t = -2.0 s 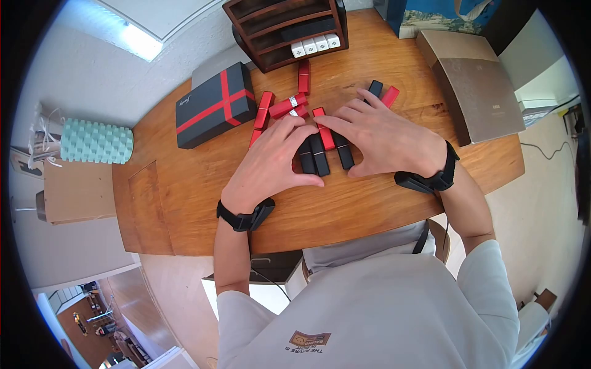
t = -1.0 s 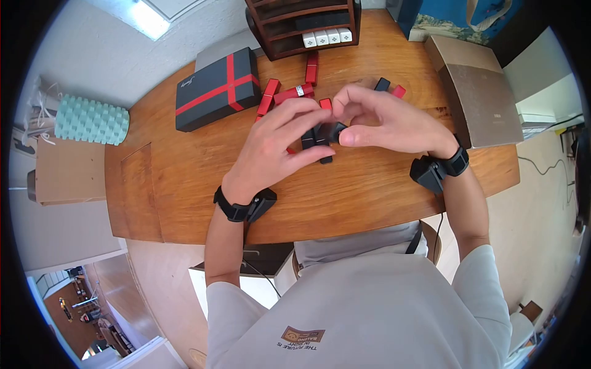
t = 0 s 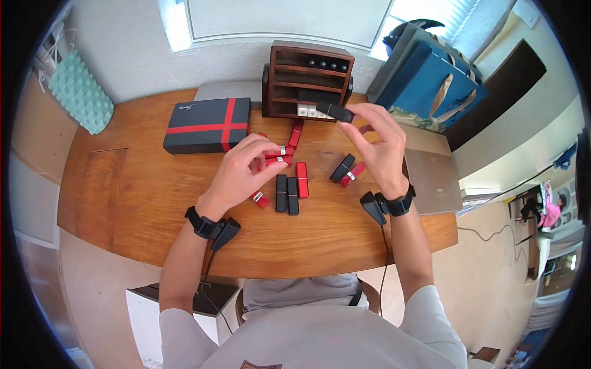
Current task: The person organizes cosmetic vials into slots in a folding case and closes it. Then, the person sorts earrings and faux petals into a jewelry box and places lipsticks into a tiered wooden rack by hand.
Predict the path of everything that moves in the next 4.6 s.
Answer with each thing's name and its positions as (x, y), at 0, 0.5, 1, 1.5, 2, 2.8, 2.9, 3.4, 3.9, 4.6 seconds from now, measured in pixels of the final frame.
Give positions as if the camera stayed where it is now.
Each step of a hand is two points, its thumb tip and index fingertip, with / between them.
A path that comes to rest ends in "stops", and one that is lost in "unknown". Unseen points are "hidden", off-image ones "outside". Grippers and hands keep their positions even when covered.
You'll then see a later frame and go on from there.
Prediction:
black square lipstick: (335, 112) (342, 90) (340, 89) (334, 87) stops
black square lipstick: (293, 196) (293, 196) (293, 196) (292, 197) (289, 172) (325, 90) (325, 89) (319, 90) (312, 92) (312, 92)
black square lipstick: (282, 193) (282, 193) (282, 193) (282, 193) (282, 193) (282, 193) (282, 193) (282, 193) (278, 201) (322, 85)
left hand: (280, 165)/(278, 152) (274, 158)/(271, 151) (271, 155)/(268, 150) (268, 152)/(267, 148) (278, 170)/(280, 158) (270, 160)/(272, 155) (270, 160)/(272, 155) (266, 155)/(266, 152) (260, 148)/(259, 145) (257, 142)/(248, 155)
right hand: (343, 125)/(348, 107) (341, 95)/(344, 82) (340, 98)/(340, 91) (296, 213)/(292, 188) (293, 165)/(291, 162) (328, 97)/(322, 81) (329, 94)/(323, 80) (318, 104)/(312, 93) (291, 199)/(277, 196) (321, 90)/(317, 77)

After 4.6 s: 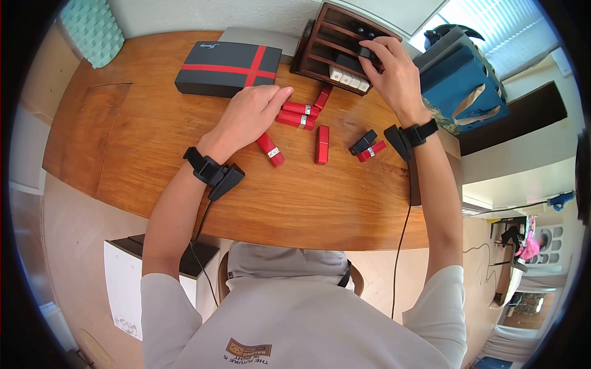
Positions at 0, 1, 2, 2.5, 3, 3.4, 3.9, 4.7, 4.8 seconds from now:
black square lipstick: (368, 54) (363, 51) (364, 51) (365, 51) (365, 50) (341, 85) (321, 104) (357, 59) (367, 51)
black square lipstick: (363, 142) (362, 145) (330, 77) (303, 95) (303, 97) (313, 115) (318, 125) (311, 111) (311, 110)
left hand: (288, 93)/(272, 106) (288, 96)/(280, 98) (293, 96)/(289, 88) (299, 109)/(296, 91) (299, 110)/(297, 93) (303, 123)/(310, 105) (306, 139)/(308, 121) (304, 127)/(305, 113) (303, 125)/(304, 112)
right hand: (366, 58)/(366, 44) (366, 150)/(359, 139) (348, 78)/(346, 59) (365, 61)/(367, 46) (363, 55)/(365, 41) (356, 70)/(340, 73) (331, 97)/(324, 97) (372, 70)/(372, 53) (378, 62)/(378, 45)

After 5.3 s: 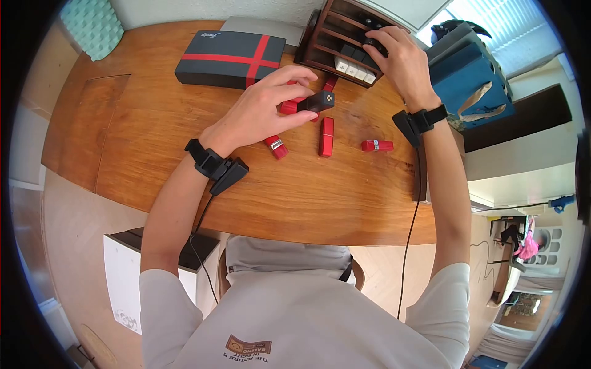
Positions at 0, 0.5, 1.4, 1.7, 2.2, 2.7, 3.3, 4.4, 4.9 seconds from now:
black square lipstick: (317, 101) (313, 93) (365, 40) (360, 38) (362, 42) hidden hidden (361, 37) (361, 37)
red square lipstick: (326, 137) (326, 137) (326, 137) (326, 137) (326, 137) (326, 137) (327, 150) (319, 142) (311, 111)
left hand: (309, 116)/(307, 101) (304, 109)/(303, 92) (301, 95)/(303, 81) (302, 95)/(301, 83) (299, 92)/(299, 82) (281, 99)/(284, 93) (285, 101)/(289, 95) (305, 138)/(314, 121) (300, 110)/(308, 93)
right hand: (370, 44)/(371, 35) (331, 99)/(330, 78) (363, 45)/(368, 33) (358, 43)/(363, 32) (359, 50)/(358, 40) (351, 122)/(347, 109) (340, 150)/(333, 131) (325, 154)/(321, 137) (323, 143)/(318, 132)

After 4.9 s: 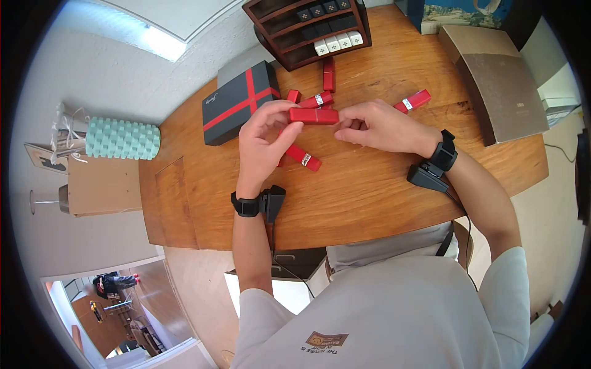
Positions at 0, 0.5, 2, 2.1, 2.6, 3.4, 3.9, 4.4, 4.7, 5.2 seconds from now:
red square lipstick: (314, 115) (278, 91) (260, 13) stops
red lipstick with silver band: (304, 159) (304, 159) (304, 159) (304, 159) (309, 135) (321, 110) (328, 104) (317, 116) (296, 98) (290, 67)
left hand: (298, 125)/(294, 105) (269, 103)/(260, 84) (298, 96)/(296, 89) (298, 122)/(298, 115) (310, 150)/(313, 130) (317, 127)/(312, 103) (326, 136)/(314, 106) (313, 129)/(309, 107) (294, 112)/(285, 93) (289, 80)/(287, 65)
right hand: (341, 139)/(336, 128) (341, 131)/(337, 129) (342, 130)/(337, 128) (342, 129)/(337, 127) (341, 133)/(330, 119) (333, 119)/(323, 103) (339, 96)/(329, 93) (334, 104)/(326, 112) (329, 131)/(324, 133) (331, 132)/(327, 136)

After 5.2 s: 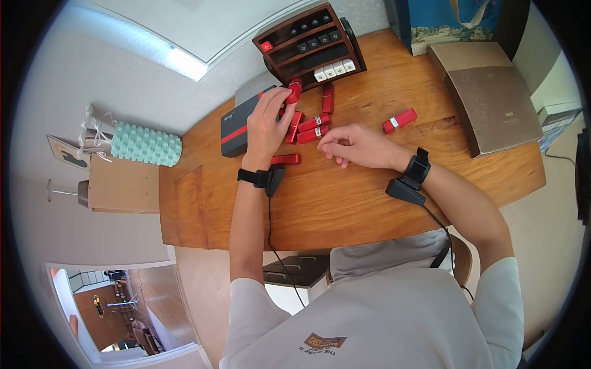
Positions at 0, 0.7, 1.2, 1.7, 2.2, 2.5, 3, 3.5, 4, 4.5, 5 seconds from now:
red lipstick with silver band: (293, 92) (298, 83) stops
red lipstick with silver band: (400, 121) (400, 121) (400, 121) (401, 120) (342, 107) (330, 112) (312, 91) (298, 88) stops
left hand: (291, 104)/(289, 91) (295, 94)/(291, 87) (348, 122)/(346, 113) (385, 132)/(384, 117) (330, 116)/(332, 104) (317, 127)/(320, 117) (283, 119)/(285, 111) (265, 116)/(265, 110) stops
right hand: (324, 148)/(322, 152) (326, 150)/(323, 152) (327, 173)/(334, 171) (329, 183)/(351, 182) (332, 146)/(346, 148) (335, 116)/(334, 106) (325, 96)/(320, 83) (308, 91)/(301, 82) (308, 89)/(301, 83) (305, 87)/(300, 83) (302, 132)/(296, 121)

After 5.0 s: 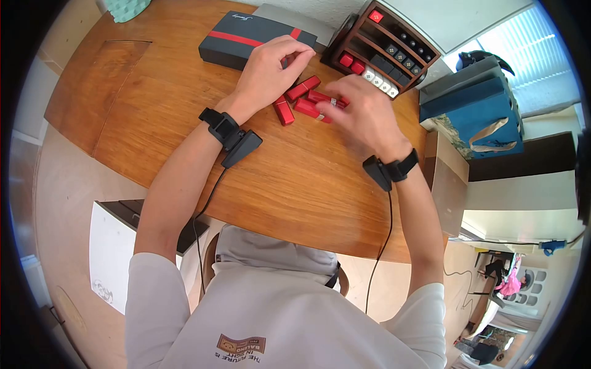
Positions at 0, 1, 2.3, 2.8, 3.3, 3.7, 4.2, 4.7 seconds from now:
red lipstick with silver band: (312, 111) (346, 84) (371, 50) (362, 46) (354, 46) stops
red lipstick with silver band: (324, 99) (324, 99) (324, 99) (324, 99) (324, 99) (324, 92) (347, 71) (377, 56)
left hand: (309, 56)/(311, 53) (330, 87)/(335, 74) (327, 69)/(329, 59) (322, 63)/(323, 60) (321, 64)/(322, 63) (320, 64)/(321, 63) (326, 73)/(331, 62) (321, 68)/(327, 59)
right hand: (328, 103)/(332, 90) (363, 84)/(348, 83) (370, 58)/(378, 37) (365, 52)/(366, 40) (362, 57)/(362, 43) (325, 96)/(330, 80) (347, 80)/(350, 59) (380, 64)/(386, 46)

